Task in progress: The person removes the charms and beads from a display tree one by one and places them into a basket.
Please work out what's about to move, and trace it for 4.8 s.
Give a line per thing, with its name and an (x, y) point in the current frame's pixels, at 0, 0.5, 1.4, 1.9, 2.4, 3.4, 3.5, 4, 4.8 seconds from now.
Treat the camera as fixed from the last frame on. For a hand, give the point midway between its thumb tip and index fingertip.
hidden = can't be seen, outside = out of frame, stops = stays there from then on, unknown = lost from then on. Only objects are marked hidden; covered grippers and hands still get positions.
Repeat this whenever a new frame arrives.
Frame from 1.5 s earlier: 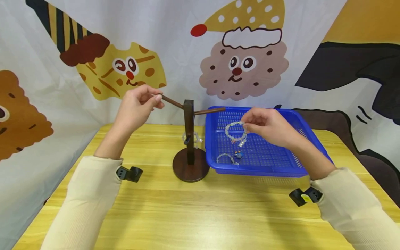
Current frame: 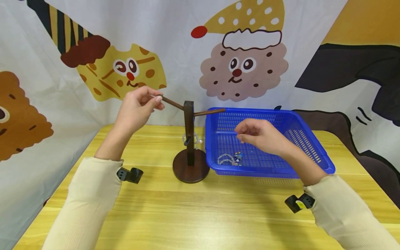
left hand: (162, 96) (162, 96) (162, 97) (163, 97) (163, 107) (188, 145) (189, 145) (190, 145) (184, 144)
right hand: (238, 137) (231, 130) (225, 114) (226, 114) (226, 114) (226, 115) (226, 115) (226, 114) (226, 118)

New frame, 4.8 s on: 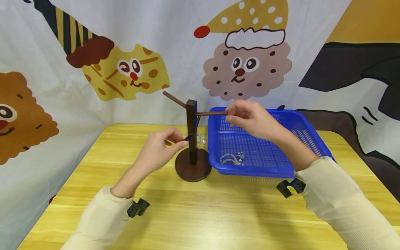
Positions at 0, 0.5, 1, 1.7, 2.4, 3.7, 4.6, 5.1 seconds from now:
clear bead bracelet with white charms: (199, 140) (199, 140) (199, 140) (199, 140) (199, 140) (197, 148) (197, 149) (200, 150)
left hand: (186, 143) (175, 137) (171, 129) (171, 124) stops
right hand: (228, 118) (223, 123) (211, 132) (195, 137) (190, 138) (200, 153) (196, 154) (200, 157)

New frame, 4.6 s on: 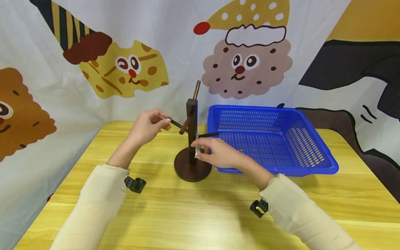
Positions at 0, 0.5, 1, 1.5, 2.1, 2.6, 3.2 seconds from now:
clear bead bracelet with white charms: (198, 147) (201, 149) (207, 147) (216, 141) (231, 137) (246, 139) hidden
right hand: (195, 153) (200, 155) (207, 151) (217, 144) (232, 138) (247, 140) unknown

